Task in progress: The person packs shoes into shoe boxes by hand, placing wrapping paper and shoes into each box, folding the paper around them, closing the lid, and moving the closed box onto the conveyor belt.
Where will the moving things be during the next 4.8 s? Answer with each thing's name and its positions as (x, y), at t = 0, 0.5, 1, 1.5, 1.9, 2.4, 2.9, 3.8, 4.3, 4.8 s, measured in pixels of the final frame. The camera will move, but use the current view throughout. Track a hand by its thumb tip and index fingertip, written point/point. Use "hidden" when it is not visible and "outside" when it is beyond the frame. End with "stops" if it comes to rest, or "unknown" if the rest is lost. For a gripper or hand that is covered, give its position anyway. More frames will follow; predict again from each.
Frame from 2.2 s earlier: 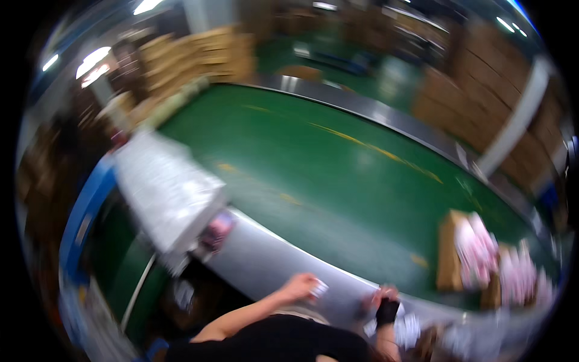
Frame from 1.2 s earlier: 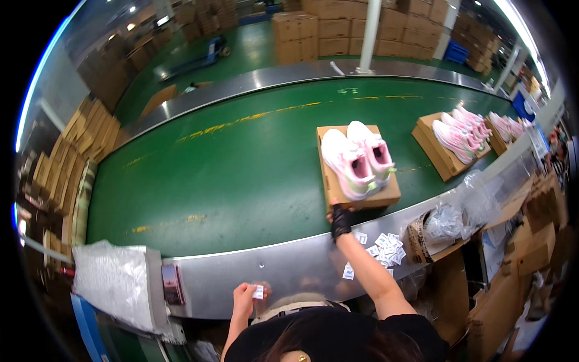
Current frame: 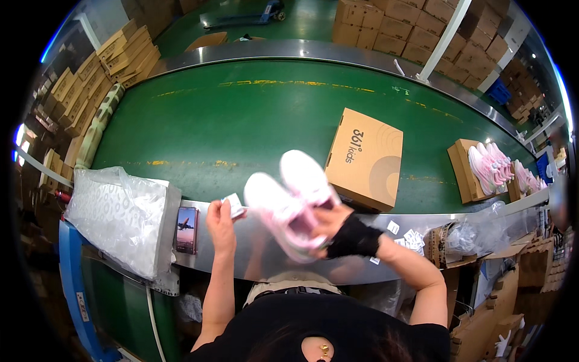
brown cardboard shoe box: (365, 159) (362, 158) (308, 159) (234, 156) stops
pink and white sneaker: (280, 215) (278, 260) (278, 260) (278, 260) (278, 260) (278, 260) (278, 260) (272, 260) (311, 138) hidden
pink and white sneaker: (309, 186) (290, 232) stops
white patterned wrapping paper sheet: hidden hidden hidden hidden (128, 219) (141, 176) (242, 169) (335, 151) (291, 152) (303, 146)
small white desiccant packet: (233, 205) (295, 209) (308, 193) (311, 191) (311, 191) (311, 191) hidden hidden hidden hidden
left hand: (229, 201)/(233, 206) (294, 202)/(289, 208) (293, 185)/(284, 181) (135, 199)/(131, 194) (144, 218)/(137, 216) (124, 153)/(131, 149) (314, 161)/(303, 133) (251, 173)/(252, 171) (220, 172)/(219, 170) (273, 165)/(276, 158)
right hand: (317, 247)/(316, 233) (351, 200)/(354, 178) (395, 205)/(387, 200) (386, 216)/(380, 218) (386, 215)/(379, 219) (370, 201)/(377, 187) (383, 163)/(385, 157) (295, 275)/(296, 272) (325, 178)/(326, 176) (271, 188)/(272, 178)

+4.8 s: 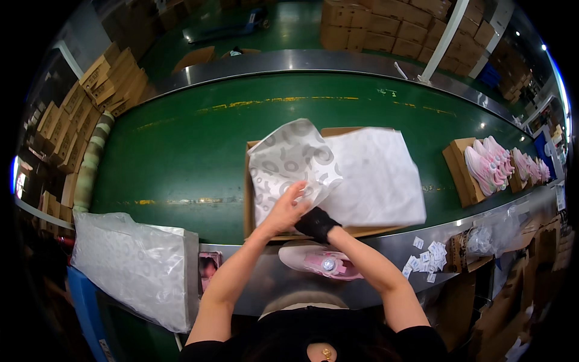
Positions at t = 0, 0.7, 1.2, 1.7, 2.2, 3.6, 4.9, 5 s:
brown cardboard shoe box: (291, 190) (291, 190) (291, 190) (291, 190) (291, 190) (196, 208) hidden hidden
pink and white sneaker: (320, 262) (321, 261) (235, 273) (214, 234) (284, 186) hidden hidden hidden
white patterned wrapping paper sheet: (335, 176) (310, 191) (249, 203) (249, 203) (249, 203) hidden hidden hidden
left hand: (300, 195)/(300, 187) (293, 239)/(288, 210) (247, 292)/(232, 269) (223, 261)/(199, 233) (283, 180)/(288, 187) (145, 241)/(162, 223) outside/(510, 321) (494, 354)/(512, 313)
right hand: (294, 215)/(293, 204) (351, 282)/(355, 273) (258, 263)/(242, 255) (326, 209)/(344, 180) (332, 250)/(332, 239) (340, 223)/(343, 203) (428, 217)/(434, 211) (444, 210)/(447, 209)

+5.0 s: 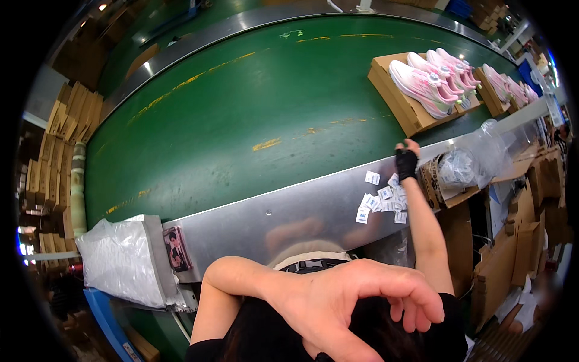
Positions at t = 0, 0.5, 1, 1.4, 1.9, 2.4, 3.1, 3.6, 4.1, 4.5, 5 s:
brown cardboard shoe box: (416, 97) (403, 96) (285, 133) (285, 133) (285, 133) (285, 133) (262, 139) (249, 140) (244, 142) (244, 142) (235, 150)
pink and white sneaker: (420, 88) (409, 86) (256, 133) (252, 134) (239, 145) (219, 242) (241, 248) stops
pink and white sneaker: (435, 76) (432, 80) (305, 112) (296, 113) (291, 117) (268, 217) (273, 230) stops
small white desiccant packet: hidden hidden hidden hidden hidden hidden hidden hidden (367, 178) (244, 159) (244, 159)
left hand: outside/(436, 316) (408, 325)/(456, 261) (280, 135)/(276, 118) (260, 113)/(263, 106) (261, 134)/(261, 124) (239, 244)/(234, 235) (248, 192)/(234, 171) (249, 193)/(239, 186) (156, 248)/(155, 244) (146, 250)/(135, 248) (111, 259)/(115, 262)
right hand: (409, 144)/(415, 142) (411, 121)/(408, 129) (315, 150)/(312, 140) (299, 87)/(299, 86) (306, 101)/(306, 91) (299, 224)/(286, 206) (290, 169)/(290, 141) (381, 194)/(390, 185) (361, 180)/(363, 165) (254, 194)/(242, 179) (260, 191)/(252, 184)

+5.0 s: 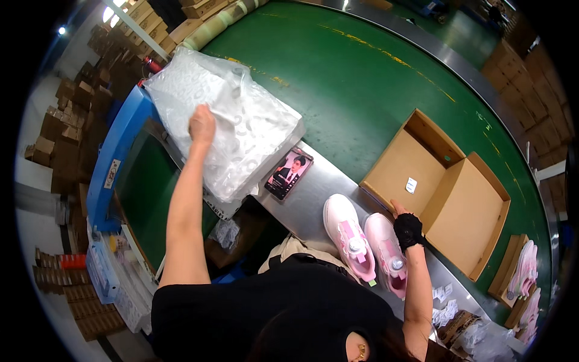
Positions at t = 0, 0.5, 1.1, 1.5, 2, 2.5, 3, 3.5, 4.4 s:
brown cardboard shoe box: (418, 174) (430, 159) stops
pink and white sneaker: (349, 239) (349, 239) (349, 239) (349, 239) (347, 236) (384, 225) (385, 189) (385, 164) hidden
pink and white sneaker: (387, 255) (387, 255) (387, 255) (387, 255) (387, 255) (387, 255) (387, 255) (387, 255) (422, 205)
white patterned wrapping paper sheet: (240, 122) (347, 133) (445, 195) (452, 208) (469, 213) (459, 193) (465, 184) (434, 180) (456, 176)
left hand: (209, 105)/(208, 111) (424, 125)/(420, 125) (381, 156)/(386, 132) (373, 160)/(365, 160) (385, 164)/(378, 162) (369, 138)/(360, 134) (434, 167)/(433, 159) (402, 193)/(406, 179) (398, 215)/(406, 186)
right hand: (396, 214)/(394, 202) (393, 209)/(418, 177) (489, 288)/(488, 301) (489, 289)/(486, 284) (368, 272)/(368, 267) (408, 267)/(408, 268) (411, 189)/(416, 182) (448, 240)/(455, 235) (435, 256)/(429, 240)

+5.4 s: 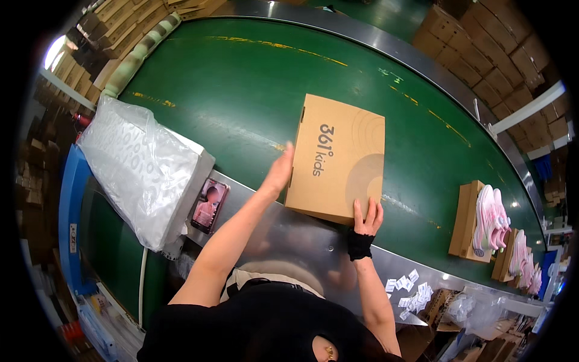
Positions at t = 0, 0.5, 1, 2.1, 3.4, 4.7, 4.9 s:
brown cardboard shoe box: (337, 158) (334, 158) (197, 170) (90, 276) hidden hidden hidden
brown cardboard shoe box: (470, 222) (470, 222) (470, 222) (470, 222) (463, 219) (389, 212) (389, 212)
pink and white sneaker: (484, 220) (484, 220) (484, 220) (484, 220) (474, 214) (396, 203) (330, 266)
pink and white sneaker: (498, 219) (498, 219) (498, 219) (498, 219) (494, 217) (430, 194) (347, 232)
small white desiccant packet: hidden hidden hidden (412, 282) (317, 274) (303, 261) (303, 236)
left hand: (285, 148)/(292, 153) (297, 143)/(311, 153) (141, 216)/(160, 199) (288, 251)/(290, 251) (319, 258)/(317, 261) (310, 251)/(310, 254) (315, 228)/(314, 225)
right hand: (363, 218)/(360, 201) (369, 219)/(360, 193) (362, 237)/(375, 220) (410, 279)/(414, 277) (459, 245)/(451, 249) (413, 226)/(420, 221) (369, 273)/(370, 268)

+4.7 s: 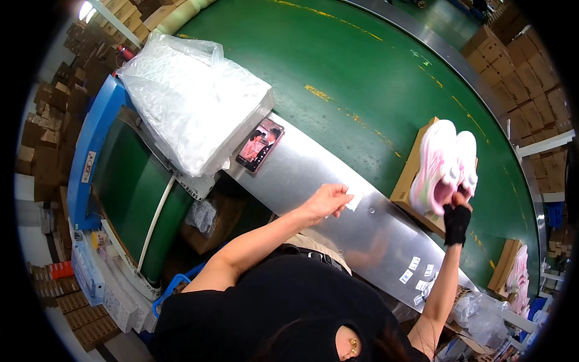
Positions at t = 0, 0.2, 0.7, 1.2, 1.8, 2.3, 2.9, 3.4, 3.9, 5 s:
brown cardboard shoe box: (423, 183) (423, 183) (433, 173) (405, 148) (397, 141) stops
pink and white sneaker: (435, 168) (372, 213) (339, 231) (339, 231) (339, 231) (339, 231) (339, 231) (339, 231) (339, 231) (432, 135)
pink and white sneaker: (464, 166) (396, 179) (354, 198) stops
white patterned wrapping paper sheet: hidden hidden hidden hidden hidden (207, 103) (214, 106) (289, 72) (386, 126) (422, 146)
small white desiccant packet: (353, 199) (367, 164) (375, 171) (392, 162) (383, 158) (383, 158) (383, 158) (383, 158) hidden hidden
left hand: (354, 198)/(352, 201) (369, 169)/(367, 168) (374, 172)/(368, 172) (390, 170)/(385, 160) (405, 200)/(400, 198) (203, 109)/(196, 102) (194, 102)/(193, 107) (312, 35)/(316, 41) (393, 153)/(395, 127) (323, 86)/(310, 91)
right hand: (443, 199)/(449, 197) (400, 234)/(402, 229) (414, 215)/(426, 189) (456, 238)/(457, 229) (379, 219)/(387, 212) (403, 243)/(405, 244) (410, 245)/(410, 246) (382, 194)/(400, 162) (479, 221)/(481, 223) (435, 165)/(431, 166)

